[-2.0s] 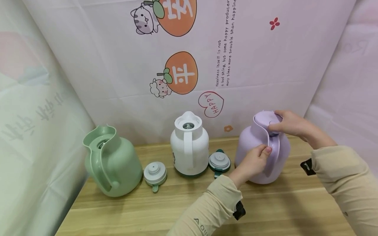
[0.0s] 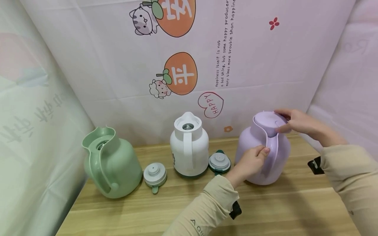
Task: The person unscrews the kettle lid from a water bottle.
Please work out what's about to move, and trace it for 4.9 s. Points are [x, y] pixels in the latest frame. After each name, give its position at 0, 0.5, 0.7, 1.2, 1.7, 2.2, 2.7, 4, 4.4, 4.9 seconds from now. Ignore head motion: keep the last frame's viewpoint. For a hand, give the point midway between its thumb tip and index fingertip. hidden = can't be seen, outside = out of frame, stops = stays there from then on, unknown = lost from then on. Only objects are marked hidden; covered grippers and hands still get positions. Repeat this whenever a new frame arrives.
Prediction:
right hand: [279, 121] [275, 117] [270, 121] [271, 117] [270, 118] [272, 114] [271, 118] stops

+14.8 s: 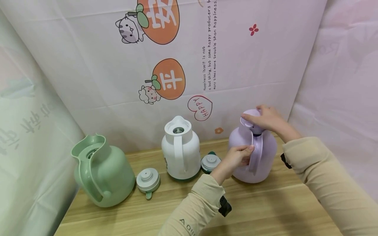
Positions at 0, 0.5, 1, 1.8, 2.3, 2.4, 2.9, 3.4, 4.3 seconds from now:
purple kettle lid: [253, 119] [253, 119] [253, 119] [265, 111] [285, 114] [288, 115] [295, 128] [289, 135] [294, 141]
right hand: [254, 112] [255, 116] [253, 116] [273, 100] [291, 105] [294, 107] [305, 123] [299, 129] [298, 135]

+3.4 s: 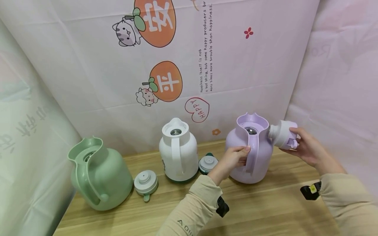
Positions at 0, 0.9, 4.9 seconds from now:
purple kettle lid: [284, 135] [289, 141] [282, 170]

